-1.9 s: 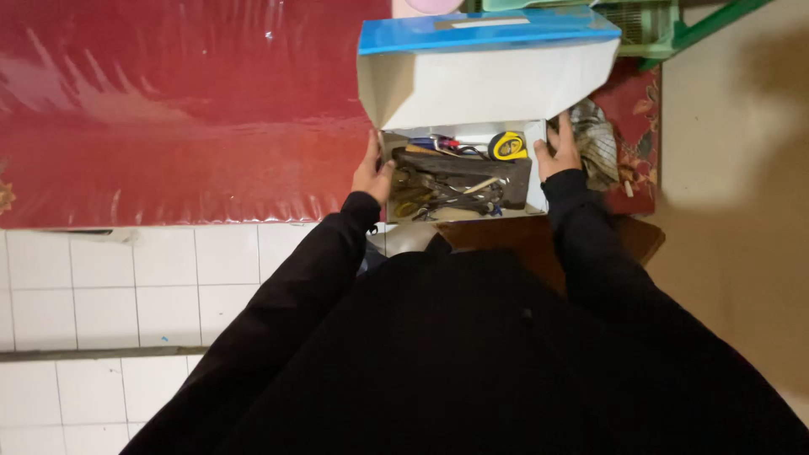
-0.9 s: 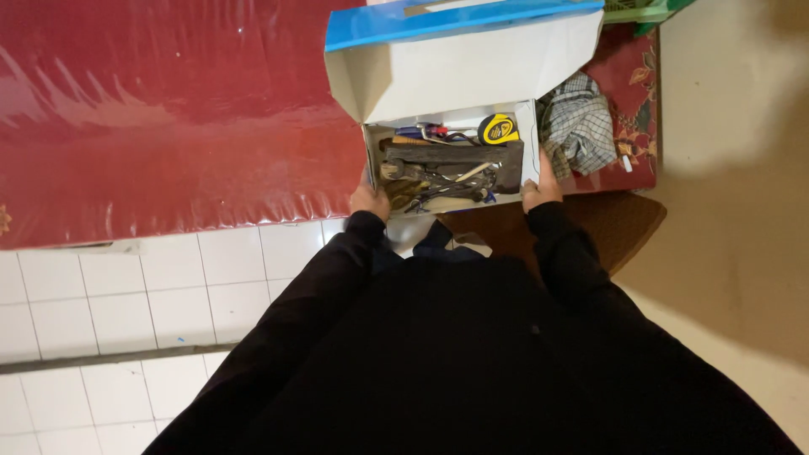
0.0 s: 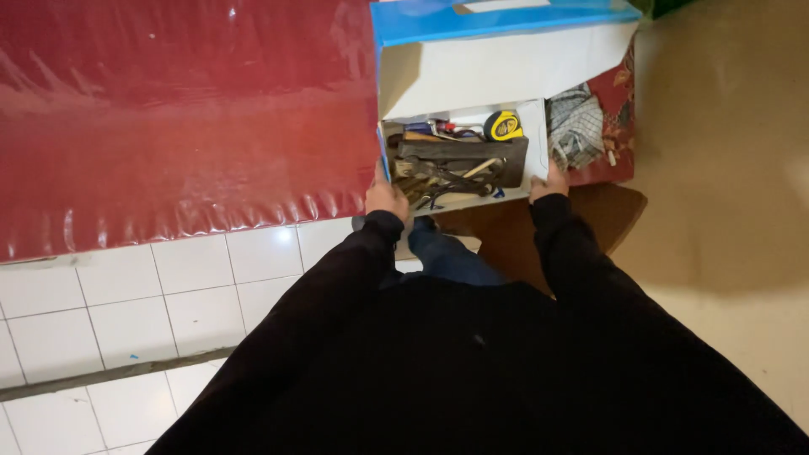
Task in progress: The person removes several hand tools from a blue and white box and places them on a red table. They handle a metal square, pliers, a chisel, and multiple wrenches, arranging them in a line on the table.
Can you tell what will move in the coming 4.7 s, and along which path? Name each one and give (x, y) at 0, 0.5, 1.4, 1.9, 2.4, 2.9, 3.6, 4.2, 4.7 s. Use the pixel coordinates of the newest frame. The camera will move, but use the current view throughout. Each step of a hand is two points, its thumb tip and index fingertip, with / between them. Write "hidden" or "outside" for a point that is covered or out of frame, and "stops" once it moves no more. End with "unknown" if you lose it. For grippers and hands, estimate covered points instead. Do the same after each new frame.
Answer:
blue and white cardboard box: (465, 116) (503, 105) (528, 95) stops
dark metal hatchet: (468, 150) (468, 150) (467, 157) (488, 164) (486, 172) (475, 176) (467, 172) (456, 196) (432, 227)
left hand: (391, 188)/(373, 157) (400, 193)/(385, 162) (400, 195)/(387, 183) (447, 174)/(410, 142) (443, 169)/(443, 161) (375, 199)/(389, 208) (386, 230)/(406, 232) (415, 265)/(418, 248) (410, 291)/(422, 301)
right hand: (534, 176)/(539, 155) (533, 177)/(557, 137) (506, 169)/(501, 149) (520, 176)/(522, 151) (523, 186)/(510, 160) (543, 122)/(521, 117) (550, 140)/(515, 133) (543, 141)/(503, 142) (498, 182)/(467, 162)

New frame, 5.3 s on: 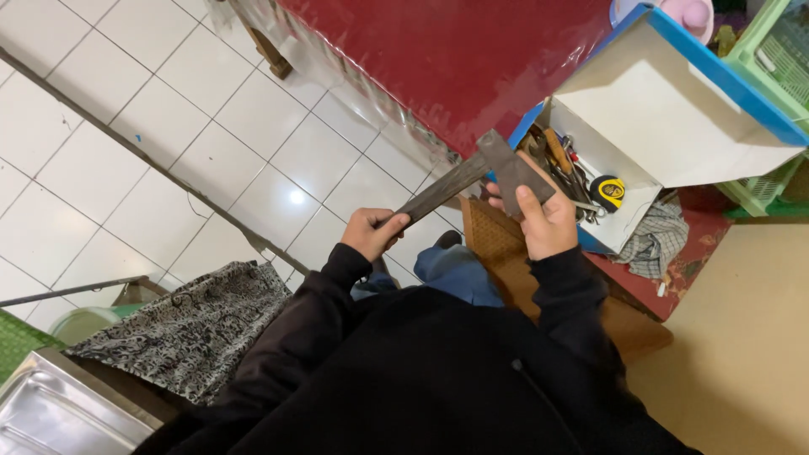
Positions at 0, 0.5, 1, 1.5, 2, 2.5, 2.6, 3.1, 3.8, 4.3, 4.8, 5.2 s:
dark metal hatchet: (455, 182) (476, 188) (459, 172) (438, 161) (429, 155) (426, 140) (430, 132) (456, 82) (493, 5) outside outside outside
left hand: (405, 216)/(400, 238) (439, 210)/(428, 203) (388, 182)/(389, 180) (325, 130)/(358, 129) (329, 123)/(359, 122) (325, 112)/(341, 109) (335, 103)/(342, 94) (378, 39)/(377, 33) outside outside outside outside
right hand: (521, 188)/(520, 156) (534, 203)/(528, 190) (523, 200)/(515, 188) (505, 211)/(497, 200) (496, 208)/(486, 201) (484, 188)/(484, 186) (485, 184)/(482, 184) (507, 133)/(504, 135) (541, 32)/(542, 28) (541, 21)/(537, 23) (531, 37)/(532, 43) (524, 34)/(533, 40)

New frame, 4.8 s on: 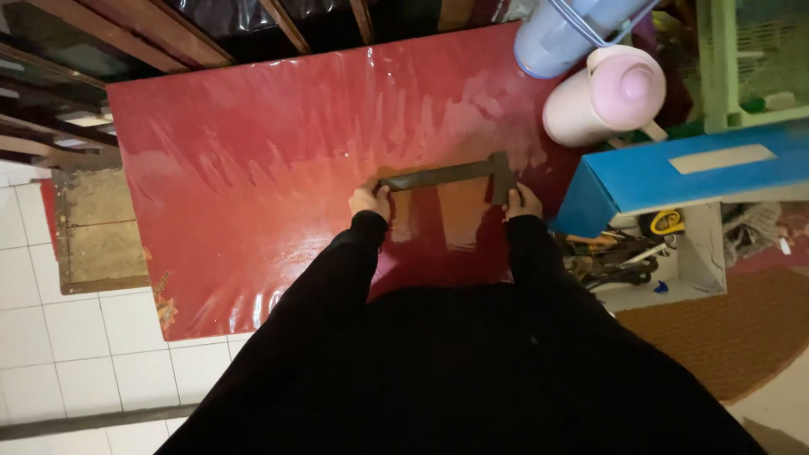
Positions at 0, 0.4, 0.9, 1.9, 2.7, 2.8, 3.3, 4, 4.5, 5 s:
long dark metal pincers: hidden hidden hidden hidden hidden hidden (673, 330) (646, 307) (701, 334) (726, 343)
left hand: (386, 186)/(380, 178) (387, 190)/(382, 184) (390, 194)/(383, 187) (443, 269)/(438, 263) (585, 335)/(582, 326) (618, 352)/(616, 343) (640, 344)/(643, 334) (611, 323)/(602, 322) (680, 353)/(682, 342) (664, 335)/(669, 334)
right hand: (511, 188)/(513, 182) (506, 196)/(517, 189) (503, 201)/(525, 190) (502, 297)/(497, 294) (657, 337)/(650, 331) (677, 335)/(669, 329) (664, 326)/(676, 309) (656, 317)/(643, 285) (686, 328)/(684, 315) (729, 312)/(726, 311)

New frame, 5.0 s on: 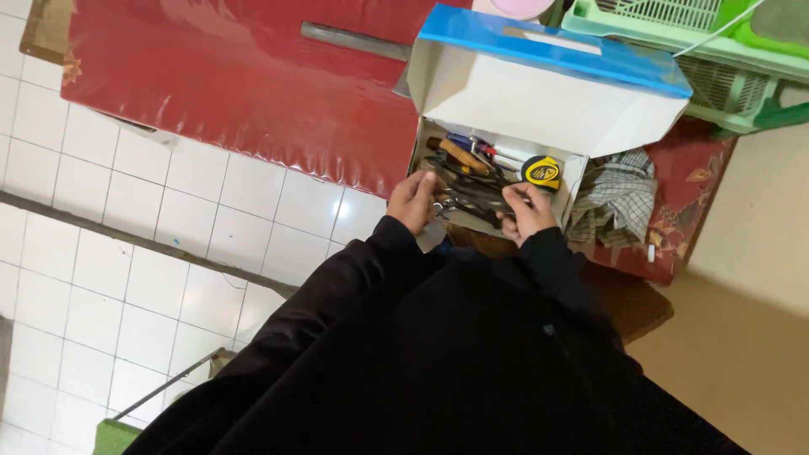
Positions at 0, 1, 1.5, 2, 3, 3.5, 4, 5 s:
long dark metal pincers: (473, 192) (474, 179) (480, 173) (472, 169) (428, 175) (419, 202) (313, 239) (211, 302)
left hand: (435, 178)/(444, 185) (401, 145)/(423, 156) (433, 160)/(443, 169) (402, 147)/(411, 144) (318, 180)/(371, 139) (363, 189)/(360, 196) (261, 237)/(270, 227) (159, 325)/(187, 317)
right hand: (507, 192)/(508, 194) (513, 178)/(509, 174) (558, 146)/(520, 174) (534, 157)/(519, 163) (487, 188)/(490, 157) (497, 178)/(480, 190) (394, 189)/(396, 208) (279, 240)/(285, 254)

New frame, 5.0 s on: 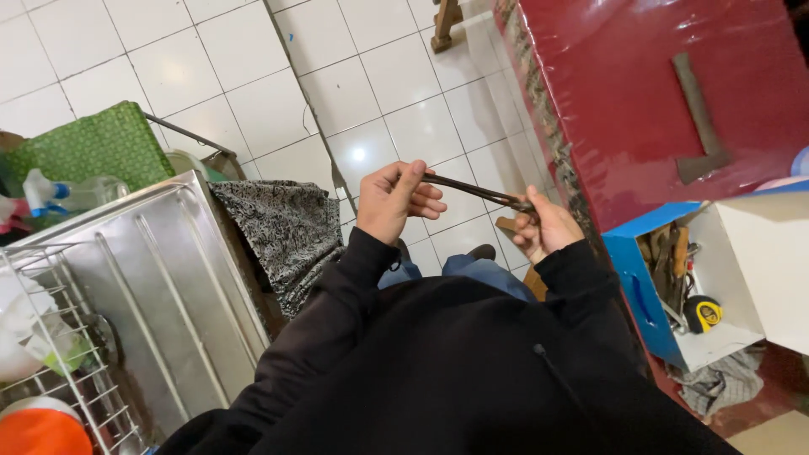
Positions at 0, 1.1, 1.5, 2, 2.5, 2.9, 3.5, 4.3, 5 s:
long dark metal pincers: (475, 191) (504, 140) (569, 119) (646, 117) (674, 114) (662, 51) (625, 65) (648, 87) (645, 84)
left hand: (419, 163)/(431, 177) (446, 115)/(454, 98) (532, 61)/(540, 55) (650, 61)/(647, 56) (692, 33)/(694, 44) outside (605, 12)/(614, 18) (633, 46)/(651, 35) (621, 50)/(636, 54)
right hand: (537, 188)/(514, 199) (563, 159)/(565, 143) (610, 146)/(599, 139) (660, 164)/(643, 159) (669, 183)/(657, 175) (671, 127)/(652, 125) (652, 116)/(651, 112) (657, 134)/(656, 134) (646, 128)/(645, 134)

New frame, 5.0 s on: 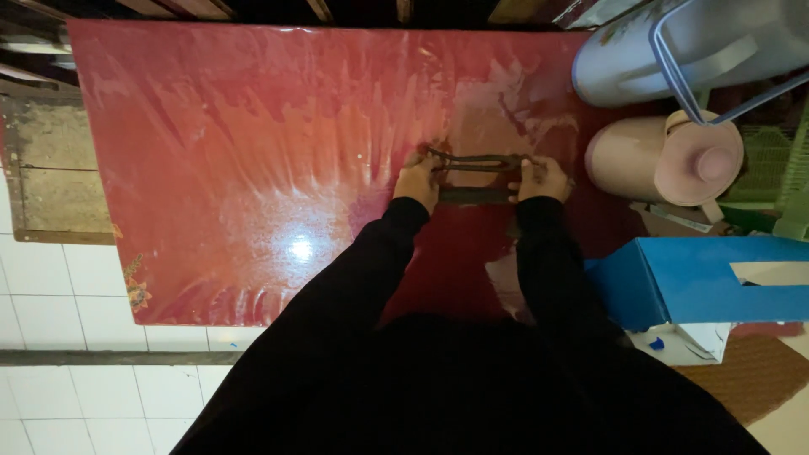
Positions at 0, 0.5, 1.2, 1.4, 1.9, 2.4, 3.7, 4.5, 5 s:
long dark metal pincers: (478, 162) (476, 162) (499, 154) stops
chisel with orange wooden handle: (667, 295) (667, 295) (667, 295) (667, 295) (667, 295) (667, 295) (667, 295) (663, 307) (703, 302)
left hand: (429, 176)/(440, 161) (433, 184)/(443, 168) (521, 289)/(525, 278) (576, 313)/(577, 302) (603, 340)/(606, 331) (596, 339)/(600, 330) (657, 362)/(657, 353) (642, 346)/(633, 341) (644, 343)/(630, 338)
right hand: (524, 162)/(529, 157) (523, 165)/(531, 148) (543, 276)/(538, 264) (606, 300)/(601, 287) (652, 288)/(664, 271) (638, 301)/(656, 280) (664, 285)/(663, 268) (658, 300)/(658, 273) (678, 292)/(677, 279)

